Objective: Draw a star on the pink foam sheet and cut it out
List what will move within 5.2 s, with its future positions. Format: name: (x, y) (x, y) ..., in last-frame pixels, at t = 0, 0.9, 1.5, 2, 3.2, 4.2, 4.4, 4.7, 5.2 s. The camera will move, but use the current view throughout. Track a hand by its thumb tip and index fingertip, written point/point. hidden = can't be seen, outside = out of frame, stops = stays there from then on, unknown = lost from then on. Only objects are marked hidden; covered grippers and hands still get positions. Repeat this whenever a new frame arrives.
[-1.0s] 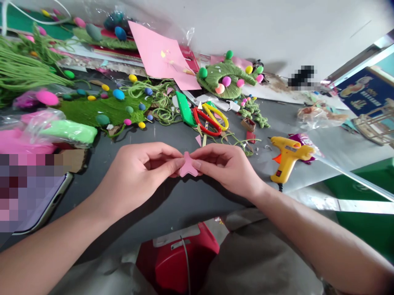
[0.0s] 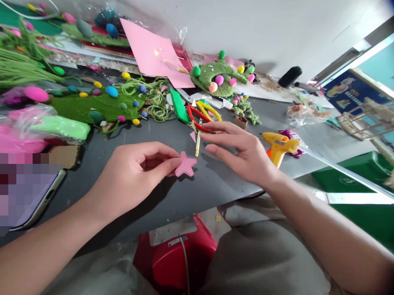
pink foam star: (185, 165) (185, 165) (185, 167) (190, 172) (194, 173) (191, 172) stops
yellow hot glue gun: (280, 146) (280, 146) (280, 146) (280, 146) (280, 146) (280, 148) (273, 150) (259, 153) (230, 157)
left hand: (184, 160)/(183, 162) (186, 160)/(183, 159) (184, 162)/(180, 158) (181, 183)/(187, 178) (181, 201)/(197, 167) (182, 202)/(195, 174) (180, 201)/(194, 171) (177, 203)/(192, 173) (176, 203)/(191, 171)
right hand: (207, 150)/(201, 145) (190, 161)/(189, 164) (187, 164)/(184, 163) (193, 171)/(189, 172) (209, 178)/(186, 158) (269, 157)/(284, 172) unknown

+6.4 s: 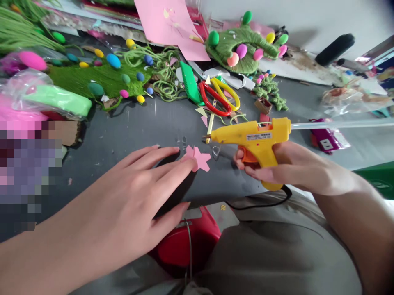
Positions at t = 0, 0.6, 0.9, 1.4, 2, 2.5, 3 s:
yellow hot glue gun: (259, 139) (262, 138) (266, 136) (302, 117) (312, 119) (316, 116) (316, 116)
left hand: (180, 195)/(199, 160) (181, 196)/(199, 162) (181, 197)/(200, 163) (186, 199)/(205, 165) (189, 198)/(200, 171) (196, 210)/(199, 170) (201, 217)/(193, 182)
right hand: (252, 172)/(241, 165) (262, 183)/(239, 162) (263, 177)/(242, 156) (287, 131)/(282, 131) (298, 128)/(301, 137) (280, 122)/(265, 117) (265, 121)/(258, 111)

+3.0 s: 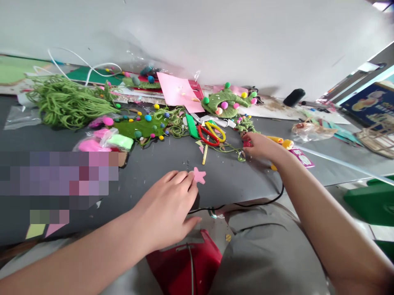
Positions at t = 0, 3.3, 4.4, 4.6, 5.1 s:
small red square piece: (247, 143) (196, 157) stops
left hand: (199, 214)/(194, 192) (197, 201)/(200, 190) (188, 181)/(192, 173) (188, 176)/(192, 174) (189, 173)/(195, 168)
right hand: (245, 148)/(241, 141) (206, 175)/(205, 173) (200, 174)/(199, 169) (199, 174)/(199, 167) (200, 171)/(199, 169)

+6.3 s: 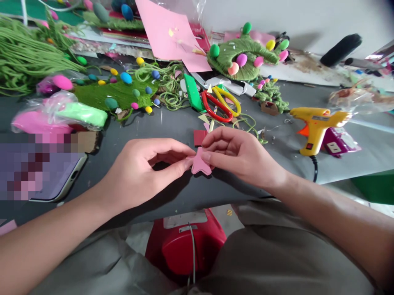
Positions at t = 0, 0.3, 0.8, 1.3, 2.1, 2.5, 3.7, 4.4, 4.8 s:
pink foam star: (200, 162) (200, 165) (204, 153) (201, 154) (202, 154) (201, 154) (197, 155) stops
left hand: (192, 163)/(200, 158) (193, 163)/(198, 161) (205, 167)/(198, 160) (201, 163)/(201, 160) (197, 161)/(198, 155) (194, 158)/(197, 152) (191, 152)/(192, 146) (191, 154)/(192, 145) (193, 157)/(195, 150)
right hand: (198, 160)/(203, 149) (198, 161)/(201, 153) (204, 146)/(209, 142) (196, 159)/(202, 144) (194, 157)/(200, 147) (201, 149)/(193, 145) (207, 157)/(204, 151) (205, 156)/(203, 148) (205, 158)/(203, 151)

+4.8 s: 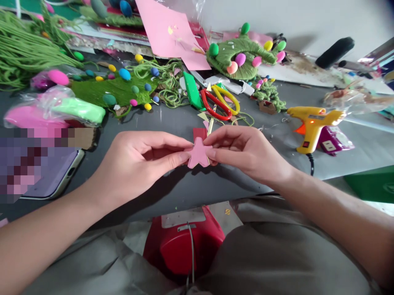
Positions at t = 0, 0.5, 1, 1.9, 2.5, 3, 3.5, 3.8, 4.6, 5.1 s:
pink foam star: (198, 153) (200, 145) (199, 147) (200, 151) (207, 146) (212, 142) (215, 139) (188, 137) (190, 138) (195, 142)
left hand: (193, 154)/(195, 147) (194, 151)/(198, 149) (198, 155)/(201, 156) (203, 159)/(202, 160) (240, 228)/(244, 206) unknown
right hand: (205, 155)/(203, 147) (207, 150)/(208, 140) (208, 149)/(208, 142) (208, 153)/(211, 147) unknown

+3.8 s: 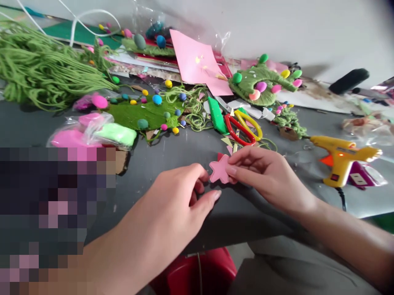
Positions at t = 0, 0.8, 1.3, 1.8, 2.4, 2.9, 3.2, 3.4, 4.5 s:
pink foam star: (221, 169) (221, 169) (229, 176) (228, 163) (229, 162) (230, 165) (230, 163) (228, 162) (242, 151)
left hand: (216, 188)/(207, 192) (217, 182)/(207, 194) (230, 182)/(224, 184) (232, 165)/(231, 175) (237, 167)/(234, 178) (236, 172)/(238, 183) (234, 169)/(234, 179) (237, 168)/(234, 179) (248, 169)/(216, 130)
right hand: (222, 172)/(227, 166) (224, 178)/(230, 165) (230, 183)/(234, 171) (236, 183)/(240, 165) (238, 173)/(236, 164) (243, 175)/(236, 168) (238, 171)/(235, 161) (237, 168)/(235, 161) (256, 153)/(246, 144)

